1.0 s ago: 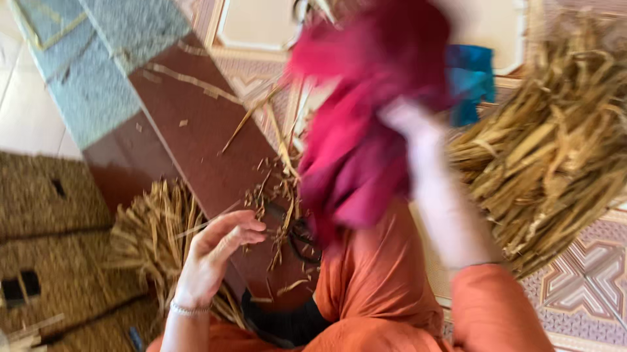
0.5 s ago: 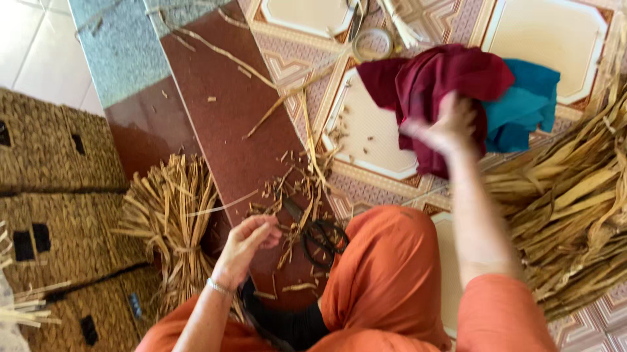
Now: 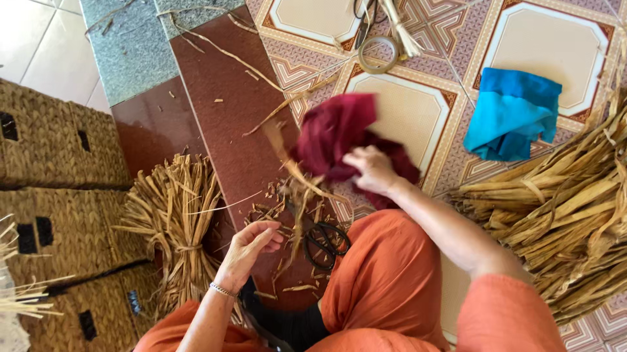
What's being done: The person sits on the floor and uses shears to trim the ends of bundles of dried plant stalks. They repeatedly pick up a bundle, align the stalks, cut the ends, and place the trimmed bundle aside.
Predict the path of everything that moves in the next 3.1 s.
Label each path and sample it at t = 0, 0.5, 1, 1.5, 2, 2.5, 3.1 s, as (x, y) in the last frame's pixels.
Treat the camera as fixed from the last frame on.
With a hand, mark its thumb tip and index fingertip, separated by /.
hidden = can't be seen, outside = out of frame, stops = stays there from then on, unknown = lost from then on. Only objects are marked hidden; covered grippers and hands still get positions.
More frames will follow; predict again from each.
maroon cloth: (345, 145) (302, 170) (348, 28) (303, 186) outside (231, 42) (239, 187)
thin pale string: (230, 204) (233, 237) (240, 230) (234, 227) (221, 218) (212, 214) (301, 277)
pile of dried stalk scraps: (294, 200) (283, 226) (283, 226) (287, 240) (300, 228) stops
left hand: (268, 231)/(276, 227) (253, 225)/(262, 220) (258, 239)/(265, 237) (245, 224)/(252, 221) (268, 187)/(228, 181) (267, 192)/(227, 184) (237, 216)/(231, 209)
right hand: (356, 175)/(346, 163) (338, 183)/(332, 154) (340, 46)/(360, 10) (333, 197)/(308, 182) outside (230, 40)/(210, 24) (269, 196)/(248, 191)

